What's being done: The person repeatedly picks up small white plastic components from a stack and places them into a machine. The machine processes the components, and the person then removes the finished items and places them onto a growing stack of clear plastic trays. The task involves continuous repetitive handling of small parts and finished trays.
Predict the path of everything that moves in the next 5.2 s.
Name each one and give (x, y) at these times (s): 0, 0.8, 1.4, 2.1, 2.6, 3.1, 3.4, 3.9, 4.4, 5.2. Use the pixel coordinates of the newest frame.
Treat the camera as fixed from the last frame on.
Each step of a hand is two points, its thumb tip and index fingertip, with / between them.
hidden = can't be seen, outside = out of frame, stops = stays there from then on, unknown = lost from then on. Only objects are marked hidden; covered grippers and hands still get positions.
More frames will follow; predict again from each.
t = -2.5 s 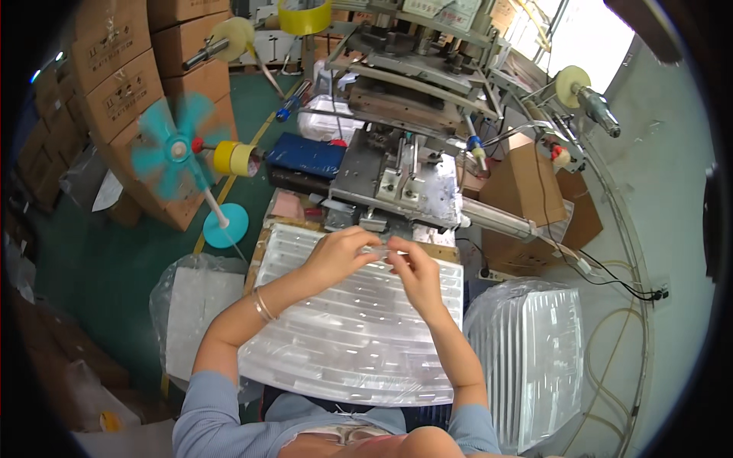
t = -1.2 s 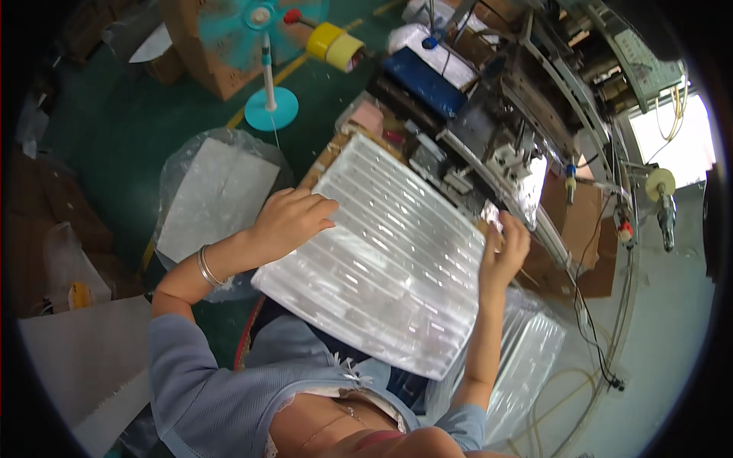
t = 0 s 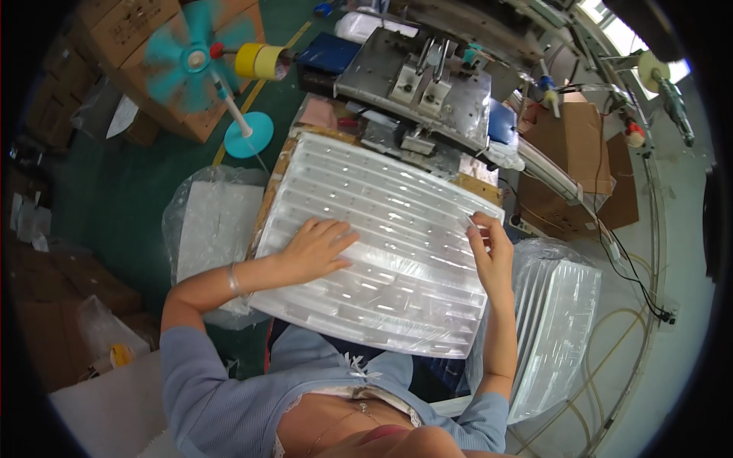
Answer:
small translucent plastic cap: hidden (401, 104) (301, 222) hidden hidden hidden hidden hidden hidden hidden
small translucent plastic cap: (476, 226) (482, 75) (460, 57) (460, 57) (460, 57) (397, 119) (226, 179) (252, 207) (339, 178) hidden
small translucent plastic cap: hidden hidden hidden (427, 220) (499, 162) (475, 75) (471, 67) hidden hidden (436, 133)
small translucent plastic cap: hidden hidden hidden hidden hidden hidden hidden hidden (426, 198) (493, 86)
left hand: (346, 262)/(357, 233) (405, 110)/(409, 93) (299, 223)/(303, 217) (326, 232)/(328, 218) (448, 100)/(442, 72) (379, 126)/(388, 117) (230, 158)/(247, 152) (280, 199)/(281, 193) (332, 177)/(344, 164) (432, 139)/(436, 121)
right hand: (469, 232)/(471, 225) (477, 87)/(483, 79) (369, 243)/(371, 228) (415, 221)/(426, 214) (491, 175)/(501, 162) (472, 81)/(476, 76) (447, 141)/(465, 121) (297, 247)/(288, 241) (415, 200)/(427, 191) (495, 103)/(500, 93)

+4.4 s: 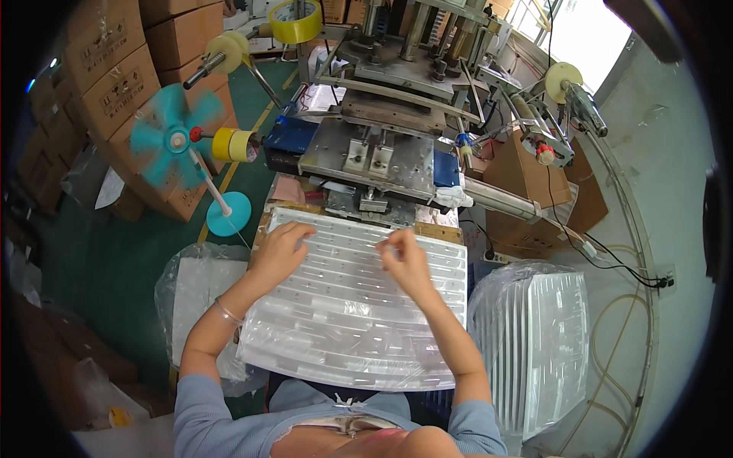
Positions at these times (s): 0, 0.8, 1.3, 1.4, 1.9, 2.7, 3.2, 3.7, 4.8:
small translucent plastic cap: hidden (380, 189) (305, 271) (311, 277) hidden hidden hidden hidden hidden
small translucent plastic cap: (387, 247) (426, 137) (409, 131) (409, 131) (409, 131) (409, 131) (409, 131) (408, 128) hidden
small translucent plastic cap: hidden hidden hidden hidden hidden (312, 281) (323, 252) hidden hidden
left hand: (303, 241)/(312, 229) (380, 195)/(382, 179) (317, 273)/(320, 268) (327, 287)/(327, 278) (336, 303)/(340, 296) (318, 265)/(323, 265) (333, 253)/(334, 245) (398, 155)/(415, 142) (335, 311)/(342, 305)
right hand: (378, 251)/(387, 242) (431, 152)/(433, 142) (416, 152)/(426, 135) (415, 182)/(426, 162) (325, 161)/(322, 109) (403, 281)/(401, 272) (368, 347)/(366, 333) (458, 224)/(462, 209) (383, 321)/(382, 307)

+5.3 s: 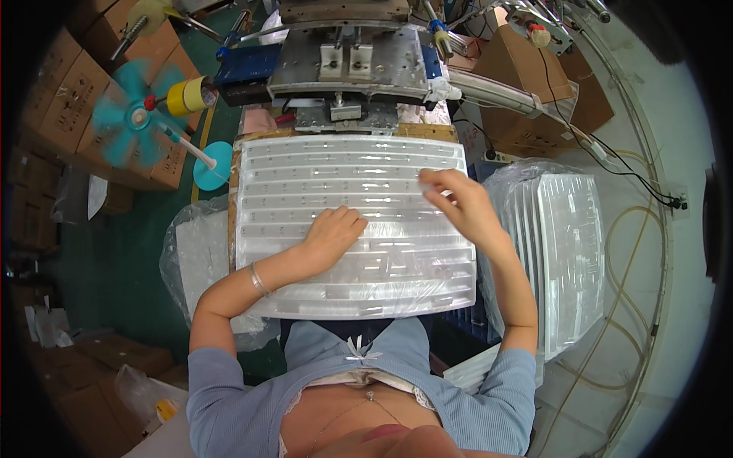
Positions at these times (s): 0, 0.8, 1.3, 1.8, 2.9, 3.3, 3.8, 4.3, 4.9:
small translucent plastic cap: hidden (355, 23) (350, 173) hidden hidden hidden hidden hidden hidden
small translucent plastic cap: (425, 185) (383, 47) (368, 23) hidden (352, 22) (336, 132) hidden hidden hidden
small translucent plastic cap: hidden hidden hidden hidden (414, 73) (374, 32) (368, 31) stops
small translucent plastic cap: hidden hidden hidden hidden hidden hidden hidden (471, 185) (484, 144)
left hand: (354, 240)/(360, 227) (362, 48)/(353, 30) (359, 183)/(352, 170) (375, 235)/(381, 229) (363, 46)/(352, 31) (344, 147)/(345, 121) (396, 235)/(402, 231) (414, 230)/(424, 220) (355, 79)/(348, 59)
right hand: (425, 201)/(422, 178) (383, 49)/(386, 36) (387, 64)/(398, 38) (399, 263)/(393, 250) (411, 80)/(417, 65) (371, 38)/(377, 25) (433, 250)/(434, 232) (463, 193)/(468, 180) (483, 153)/(485, 139)

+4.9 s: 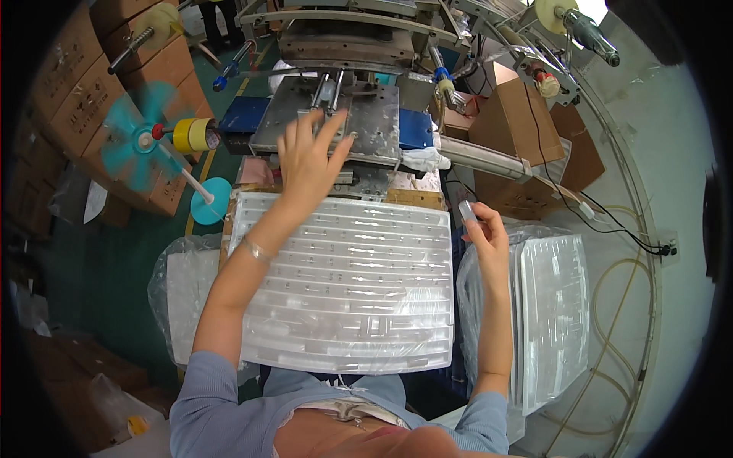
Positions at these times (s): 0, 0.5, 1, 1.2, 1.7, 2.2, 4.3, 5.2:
small translucent plastic cap: (328, 89) (329, 165) (353, 236) (416, 275) hidden hidden hidden hidden
small translucent plastic cap: (467, 212) (363, 93) (364, 94) (364, 94) (364, 94) (364, 94) hidden hidden
small translucent plastic cap: hidden hidden hidden hidden (470, 282) (466, 204) hidden hidden
left hand: (346, 145)/(342, 124) (331, 176)/(331, 153) (358, 246)/(357, 225) (415, 288)/(417, 271) (398, 294)/(404, 280) (343, 170)/(338, 150) outside outside
right hand: (466, 221)/(469, 206) (366, 105)/(367, 92) (436, 202)/(448, 180) (444, 308)/(445, 289) (463, 292)/(468, 280) (469, 218)/(471, 204) (455, 446)/(442, 438) outside

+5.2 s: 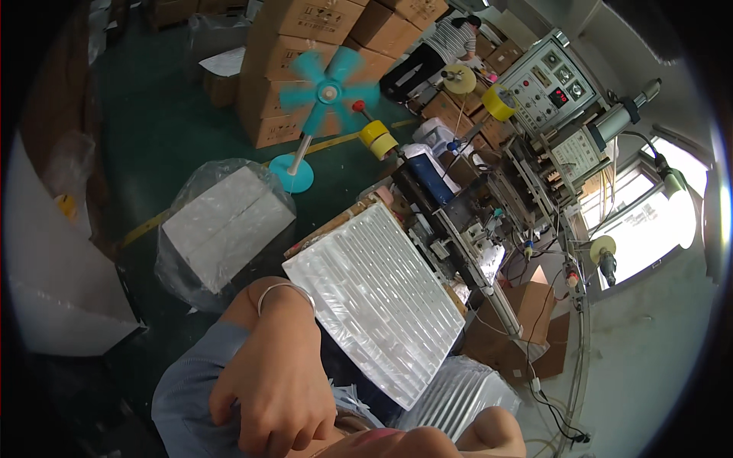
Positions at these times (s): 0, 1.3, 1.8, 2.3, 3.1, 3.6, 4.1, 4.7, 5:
small translucent plastic cap: hidden (494, 223) (494, 223) (494, 223) (388, 230) (360, 249) (373, 251) (386, 235) (391, 228)
small translucent plastic cap: hidden hidden hidden (479, 271) (499, 223) (502, 213) (502, 213) (502, 213) (482, 212)
small translucent plastic cap: hidden hidden hidden hidden hidden hidden (464, 288) (478, 270) (494, 244)
left hand: (230, 428)/(248, 424) (336, 257)/(344, 252) (349, 240)/(363, 229) (480, 248)/(488, 233) (391, 234)/(391, 229) (355, 235)/(364, 237) (374, 257)/(386, 254) (463, 232)/(471, 217) (481, 235)/(484, 223)
right hand: outside (394, 281)/(397, 271) (350, 282)/(345, 273) (452, 286)/(454, 284) (486, 228)/(495, 225) (397, 336)/(397, 319) (451, 295)/(457, 287) (470, 275)/(477, 269) (486, 249)/(494, 246)

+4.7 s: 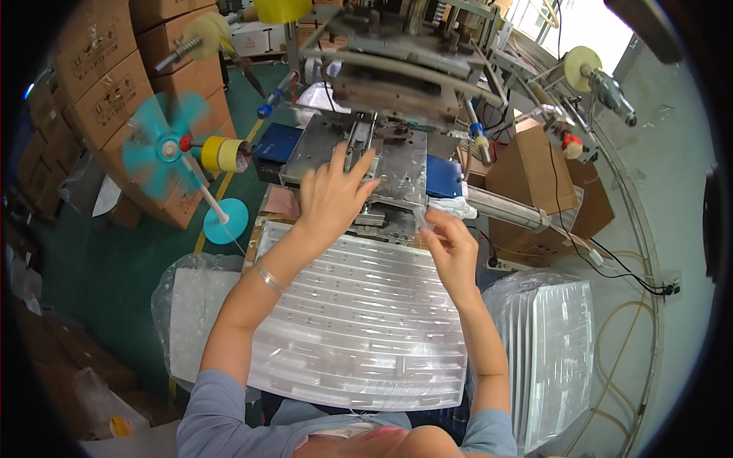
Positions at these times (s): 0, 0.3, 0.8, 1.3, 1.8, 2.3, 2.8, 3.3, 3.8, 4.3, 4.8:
small translucent plastic cap: (275, 284) (278, 265) (284, 237) (256, 264) hidden hidden hidden (212, 230) hidden hidden hidden
small translucent plastic cap: (362, 131) (333, 163) (297, 208) (252, 270) (292, 279) (263, 261) (238, 243) (215, 227) hidden hidden hidden
small translucent plastic cap: (424, 223) (423, 170) (407, 138) (392, 134) (378, 131) (364, 128) (389, 166) (225, 199) (271, 246) hidden hidden
small translucent plastic cap: hidden hidden hidden hidden (398, 270) (440, 216) (410, 143) (395, 141) (394, 135) (392, 129) (391, 124)
small translucent plastic cap: hidden hidden hidden hidden hidden hidden hidden hidden hidden (416, 250) (453, 167)
left hand: (372, 183)/(366, 157) (403, 161)/(395, 141) (281, 202)/(307, 203) (257, 236)/(269, 224) (307, 270)/(314, 260) (351, 174)/(368, 150) (382, 176)/(389, 161) (206, 196)/(225, 183) (288, 245)/(285, 225) (334, 203)/(345, 182) (389, 161)/(396, 152)
right hand: (421, 231)/(426, 216) (419, 180)/(428, 168) (408, 149)/(419, 133) (329, 358)/(315, 342) (388, 273)/(393, 256) (441, 229)/(444, 216) (412, 150)/(417, 141) (379, 271)/(383, 251) (343, 355)/(334, 348) (410, 259)/(413, 244) (439, 189)/(445, 176)

